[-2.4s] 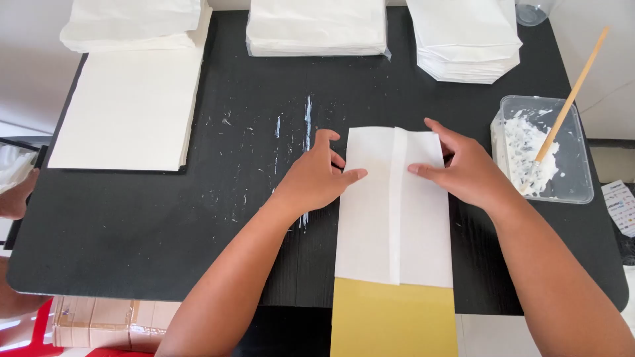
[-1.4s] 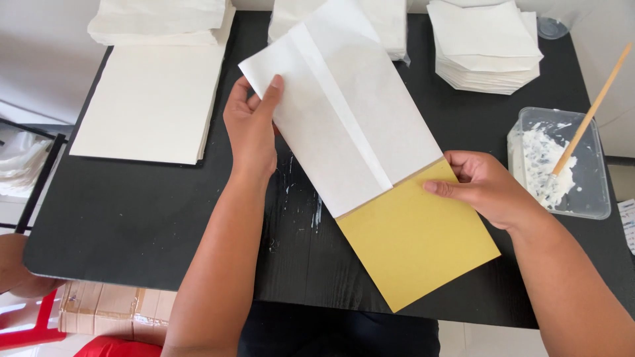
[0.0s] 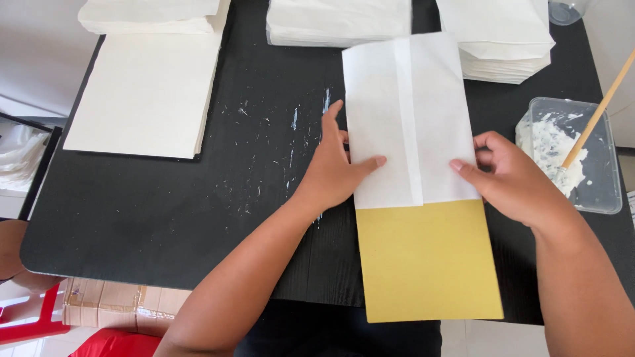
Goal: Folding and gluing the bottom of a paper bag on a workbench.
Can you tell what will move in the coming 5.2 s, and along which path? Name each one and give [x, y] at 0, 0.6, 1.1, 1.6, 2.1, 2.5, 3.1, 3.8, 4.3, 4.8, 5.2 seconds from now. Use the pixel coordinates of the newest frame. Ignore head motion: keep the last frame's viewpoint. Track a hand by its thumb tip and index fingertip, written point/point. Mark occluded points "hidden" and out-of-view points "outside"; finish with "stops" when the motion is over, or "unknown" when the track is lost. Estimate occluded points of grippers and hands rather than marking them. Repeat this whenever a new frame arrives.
white paper bag: [411, 121] [411, 148] [411, 147] [412, 149] [412, 147] [411, 148] [410, 148] [411, 183] stops
yellow cardboard template: [426, 261] [418, 273] [419, 272] [416, 273] [416, 272] [416, 272] [416, 272] [420, 312] stops
left hand: [381, 159]/[338, 104] [408, 215]/[413, 164] [410, 191]/[405, 156] [410, 139]/[395, 90] [425, 142]/[421, 105] [420, 173]/[415, 149] [395, 155]/[385, 122] [393, 170]/[383, 138] [392, 166]/[382, 125] [384, 151]/[383, 137] [391, 156]/[395, 142]
right hand: [454, 162]/[459, 159] [449, 169]/[469, 154] [425, 177]/[426, 146] [426, 178]/[429, 146] [440, 165]/[429, 147] [434, 158]/[432, 131] [427, 151]/[434, 121] [434, 160]/[435, 136] [433, 156]/[443, 132] [432, 156]/[446, 142] [436, 158]/[440, 150]

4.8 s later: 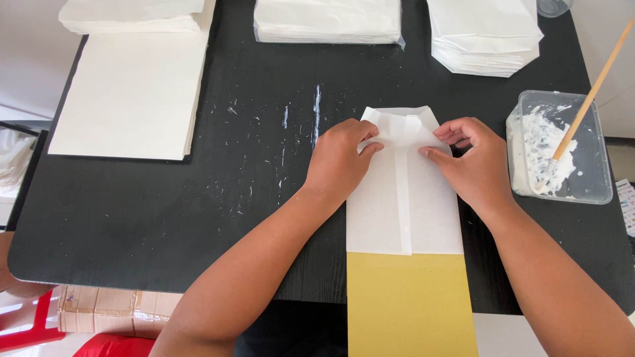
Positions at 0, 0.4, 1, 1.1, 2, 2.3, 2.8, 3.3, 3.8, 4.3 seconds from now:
white paper bag: [402, 181] [404, 182] [402, 185] [402, 186] [405, 191] [405, 193] [409, 200] stops
yellow cardboard template: [410, 308] [410, 308] [410, 308] [410, 308] [417, 315] [419, 317] [435, 322] [433, 320] [433, 315] [436, 315]
left hand: [376, 147]/[374, 133] [382, 151]/[386, 137] [376, 163]/[399, 159] [382, 171]/[399, 163] [370, 172]/[393, 165] [380, 150]/[383, 125] [387, 161]/[389, 131] [396, 168]/[386, 131] [407, 215]/[389, 174] [418, 243]/[395, 187]
right hand: [424, 151]/[437, 136] [428, 152]/[432, 145] [432, 164]/[410, 158] [430, 169]/[408, 159] [421, 173]/[394, 146] [422, 173]/[393, 149] [403, 214]/[395, 141] [403, 177]/[392, 138] [403, 175]/[390, 139] [407, 167]/[395, 133]

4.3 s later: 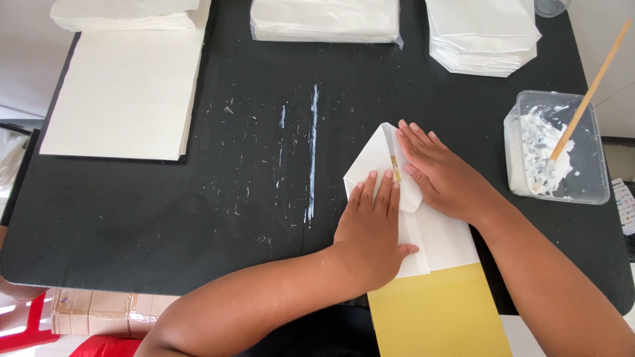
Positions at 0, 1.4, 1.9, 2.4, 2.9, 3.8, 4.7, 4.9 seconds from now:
white paper bag: [408, 200] [405, 203] [407, 204] [406, 203] [399, 190] stops
yellow cardboard template: [436, 316] [435, 320] [435, 320] [434, 320] [421, 312] [422, 313] [411, 318] [413, 319]
left hand: [417, 244]/[394, 188] [428, 272]/[411, 213] [427, 247]/[407, 218] [392, 188]/[390, 149] [383, 178]/[397, 152] [395, 206]/[398, 159] [389, 188]/[370, 196] [385, 189]/[380, 193]
right hand: [406, 167]/[394, 134] [396, 169]/[375, 148] [390, 168]/[378, 139] [403, 183]/[395, 140] [406, 218]/[396, 186] [405, 203]/[401, 188] [407, 198]/[397, 188] [406, 193]/[397, 192]

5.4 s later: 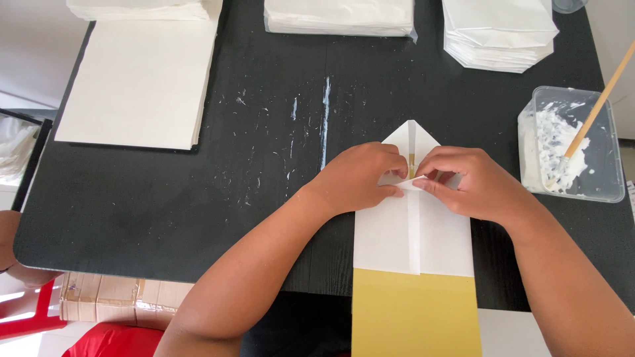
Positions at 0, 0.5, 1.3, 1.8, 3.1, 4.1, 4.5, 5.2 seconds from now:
white paper bag: [413, 198] [414, 204] [416, 204] [419, 202] [408, 195] [420, 170] [409, 194] [398, 212]
yellow cardboard template: [415, 319] [420, 323] [427, 324] [435, 323] [414, 318] [412, 305] [410, 320] [409, 330]
left hand: [400, 193]/[397, 184] [398, 190]/[386, 191] [400, 192]/[397, 185] [398, 187]/[390, 182] [394, 172]/[373, 126] [409, 154]/[395, 136] [406, 167]/[396, 140] [412, 161]/[403, 157]
right hand: [419, 184]/[418, 188] [419, 181]/[416, 184] [421, 179]/[423, 187] [423, 165]/[428, 168] [424, 182]/[444, 155] [426, 143]/[452, 127] [412, 164]/[424, 144] [403, 185]/[408, 159]

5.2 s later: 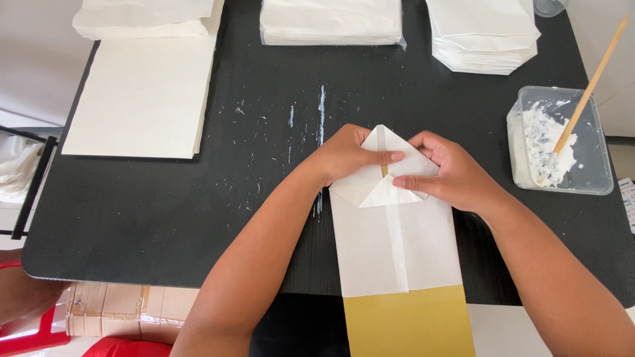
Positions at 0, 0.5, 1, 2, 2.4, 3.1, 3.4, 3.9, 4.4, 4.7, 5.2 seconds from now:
white paper bag: [392, 211] [392, 211] [387, 212] [398, 207] [402, 214] [403, 214] [399, 212] [401, 213] [401, 216] stops
left hand: [403, 161]/[395, 158] [404, 149]/[406, 143] [403, 148]/[401, 144] [387, 154]/[388, 145] [383, 158]/[399, 146] [389, 167]/[400, 150] [387, 160]/[393, 148] [392, 181]/[397, 145] [387, 159]/[392, 148] stops
right hand: [396, 185]/[399, 160] [398, 185]/[407, 137] [393, 186]/[403, 136] [402, 184]/[410, 137] [406, 180]/[409, 145] [405, 179]/[409, 153] [402, 178]/[407, 152] [406, 172]/[407, 147] [406, 152]/[403, 146] [404, 154]/[400, 149] [398, 191]/[398, 149]

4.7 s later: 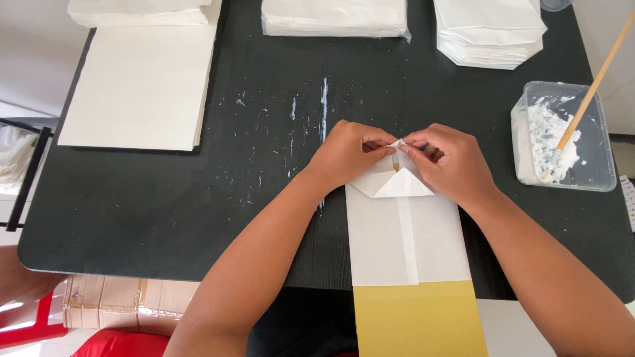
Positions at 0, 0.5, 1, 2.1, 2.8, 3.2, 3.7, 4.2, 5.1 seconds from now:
white paper bag: [406, 214] [404, 215] [406, 213] [404, 216] [404, 218] [406, 217] [404, 216] [404, 209] [406, 165]
yellow cardboard template: [417, 322] [415, 322] [417, 321] [416, 322] [415, 322] [416, 315] [414, 309] [411, 311] [413, 277]
left hand: [391, 153]/[400, 141] [390, 153]/[398, 139] [393, 159]/[402, 150] [394, 185]/[396, 161] [389, 209]/[390, 182] [391, 200]/[388, 174] [388, 198]/[391, 171] [388, 194]/[392, 165] [390, 144]/[395, 124]
right hand: [408, 149]/[405, 144] [402, 186]/[403, 143] [400, 175]/[404, 147] [412, 163]/[406, 162] [414, 178]/[409, 178] [409, 192]/[402, 175] [408, 192]/[415, 158] [401, 200]/[393, 161] [410, 152]/[409, 117]

